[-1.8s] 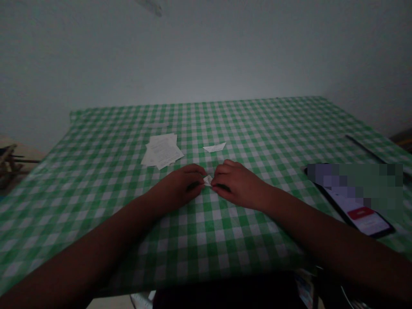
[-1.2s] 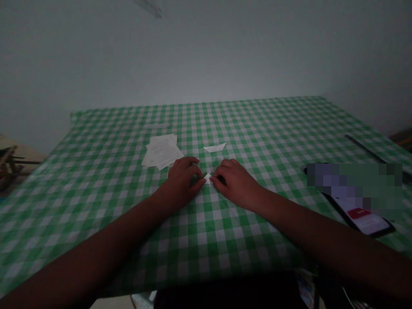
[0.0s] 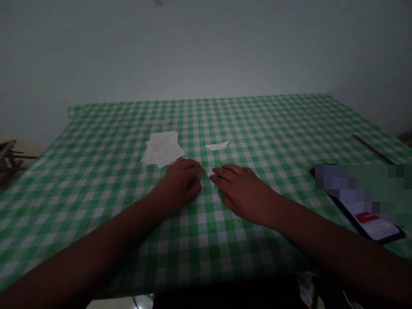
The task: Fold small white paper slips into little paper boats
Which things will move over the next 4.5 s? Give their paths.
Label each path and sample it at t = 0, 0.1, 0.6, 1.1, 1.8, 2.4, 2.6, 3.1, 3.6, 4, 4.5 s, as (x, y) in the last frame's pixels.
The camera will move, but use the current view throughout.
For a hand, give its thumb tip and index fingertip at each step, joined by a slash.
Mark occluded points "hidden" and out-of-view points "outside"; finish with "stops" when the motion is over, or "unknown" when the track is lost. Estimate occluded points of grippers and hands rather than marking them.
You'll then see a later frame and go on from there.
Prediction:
small folded white paper slip: (209, 174) (209, 175) (209, 175) (210, 176) (212, 180) (211, 176) (212, 177) (215, 181) stops
left hand: (200, 183)/(209, 177) (197, 182)/(208, 175) (191, 182)/(208, 176) (191, 181)/(206, 175) (193, 184)/(208, 177) (211, 182)/(211, 172) (212, 182)/(211, 179) (211, 183)/(212, 182) (211, 185)/(213, 184) (214, 186)/(213, 187) (211, 184)/(213, 183)
right hand: (223, 193)/(209, 178) (224, 193)/(209, 179) (224, 193)/(208, 178) (222, 192)/(207, 177) (213, 183)/(209, 175) (214, 181)/(216, 174) (213, 181)/(213, 177) (214, 178)/(214, 183) (214, 180)/(214, 183) (215, 181)/(217, 187) (216, 177)/(218, 183)

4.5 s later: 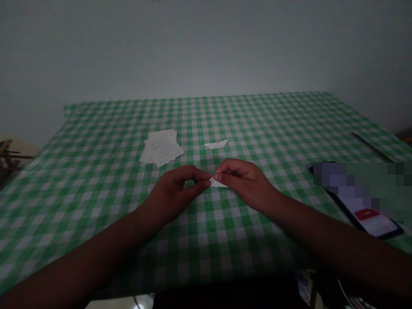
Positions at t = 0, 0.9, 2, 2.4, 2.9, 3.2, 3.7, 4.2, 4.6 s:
small folded white paper slip: (216, 182) (216, 182) (214, 180) (210, 181) (202, 169) (212, 176) (214, 182) (212, 176) (210, 173)
left hand: (210, 183)/(212, 182) (207, 184)/(211, 184) (204, 186)/(208, 186) (205, 187)/(208, 188) (192, 177)/(196, 177) (199, 184)/(204, 184) (204, 190)/(210, 191) (203, 185)/(207, 187) (201, 183)/(204, 184)
right hand: (215, 176)/(217, 182) (216, 176)/(219, 182) (219, 183)/(212, 176) (215, 186)/(214, 186) (235, 159)/(233, 162) (231, 181)/(219, 176) (222, 186)/(220, 190) (228, 178)/(223, 177) (233, 165)/(232, 168)

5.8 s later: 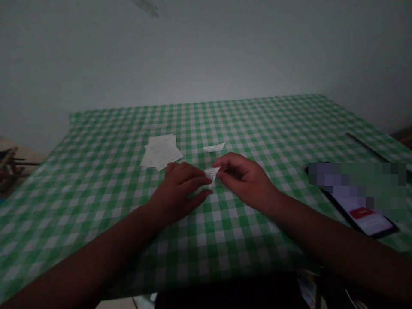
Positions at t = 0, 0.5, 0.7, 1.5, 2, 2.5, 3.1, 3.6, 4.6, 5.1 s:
left hand: (208, 191)/(210, 184) (209, 193)/(211, 185) (210, 194)/(209, 184) (208, 185)/(207, 183) (207, 188)/(203, 181) (208, 189)/(203, 182) (207, 187)/(203, 180) (204, 187)/(211, 175) (205, 177)/(204, 172) (204, 178)/(203, 177)
right hand: (218, 175)/(213, 169) (215, 179)/(210, 169) (213, 182)/(212, 166) (210, 182)/(212, 173) (209, 184)/(210, 174) (209, 184)/(211, 175) (212, 181)/(209, 174) (214, 180)/(210, 174) (215, 188)/(211, 173) (218, 186)/(207, 174)

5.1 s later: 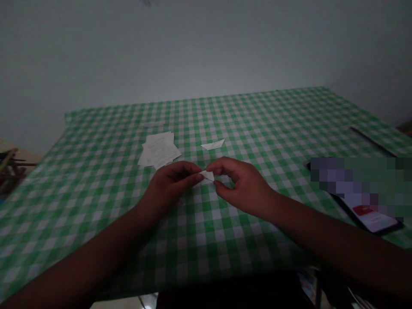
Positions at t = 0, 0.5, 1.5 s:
left hand: (203, 176)/(202, 175) (200, 173)/(196, 176) (209, 186)/(207, 177)
right hand: (217, 184)/(205, 172) (208, 182)/(207, 182) (211, 177)/(215, 186)

